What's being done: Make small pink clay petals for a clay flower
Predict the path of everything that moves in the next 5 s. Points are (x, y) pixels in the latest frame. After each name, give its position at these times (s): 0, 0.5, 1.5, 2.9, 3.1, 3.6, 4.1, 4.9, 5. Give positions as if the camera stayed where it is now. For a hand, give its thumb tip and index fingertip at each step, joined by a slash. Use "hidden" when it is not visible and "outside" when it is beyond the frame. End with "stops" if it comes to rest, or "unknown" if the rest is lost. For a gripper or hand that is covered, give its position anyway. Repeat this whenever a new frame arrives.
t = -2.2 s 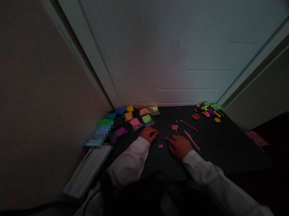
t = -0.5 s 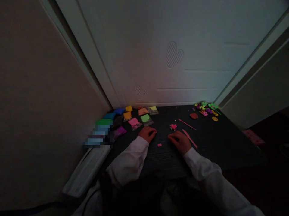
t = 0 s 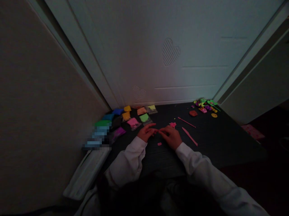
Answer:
left hand: (155, 130)/(156, 125) (155, 131)/(156, 125) (157, 132)/(153, 123) (158, 133)/(156, 125) stops

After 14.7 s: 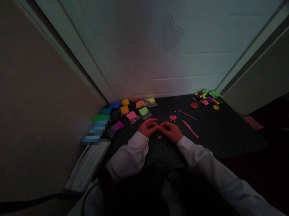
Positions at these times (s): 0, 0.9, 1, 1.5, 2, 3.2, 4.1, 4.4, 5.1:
small pink clay petal: (159, 126) (159, 126) (159, 126) (159, 127) (163, 135) stops
left hand: (159, 128)/(157, 120) (158, 127)/(156, 120) (159, 128)/(157, 120) (157, 127)/(156, 120) (156, 131)/(157, 126) (158, 138)/(162, 137) stops
right hand: (160, 129)/(160, 129) (161, 128)/(160, 128) (161, 128)/(160, 128) (161, 128)/(161, 128) (165, 135)/(165, 135) (164, 136)/(165, 135) (167, 135)/(165, 134) (166, 137)/(164, 135) (166, 137)/(164, 136)

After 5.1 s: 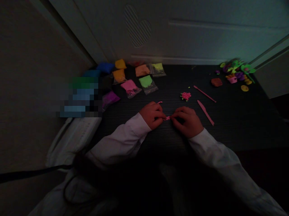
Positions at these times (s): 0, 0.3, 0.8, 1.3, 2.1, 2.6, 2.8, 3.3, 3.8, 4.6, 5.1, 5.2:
left hand: (163, 118)/(167, 119) (163, 118)/(167, 119) (164, 118)/(167, 119) (163, 118)/(167, 119) (163, 118)/(167, 119) (163, 119)/(167, 120) (163, 120)/(168, 121) (163, 118)/(167, 119) (159, 113)/(164, 113) (165, 103)/(162, 102) stops
right hand: (174, 120)/(171, 118) (174, 120)/(171, 117) (175, 119)/(170, 116) (174, 121)/(169, 117) (175, 122)/(169, 119) (176, 122)/(169, 119) (175, 122)/(168, 120) (175, 121)/(169, 118) (177, 120)/(171, 118) (175, 105)/(172, 100) (210, 113)/(207, 111) (210, 112)/(208, 111)

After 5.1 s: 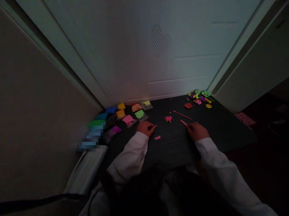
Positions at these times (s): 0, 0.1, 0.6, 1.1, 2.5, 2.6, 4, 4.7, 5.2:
pink plastic clay knife: (187, 125) (186, 125) (164, 128) (162, 130) (165, 127) (164, 127) (187, 128) stops
tiny pink clay bit: hidden hidden hidden hidden (159, 128) (159, 128) (159, 128) (164, 127) (165, 128)
right hand: (188, 128)/(188, 127) (188, 127)/(188, 127) (167, 131)/(165, 127) (164, 132)/(163, 131) (167, 130)/(166, 128) (167, 130)/(166, 128) (164, 127)/(160, 124) (165, 127)/(165, 126) (166, 129)/(167, 128)

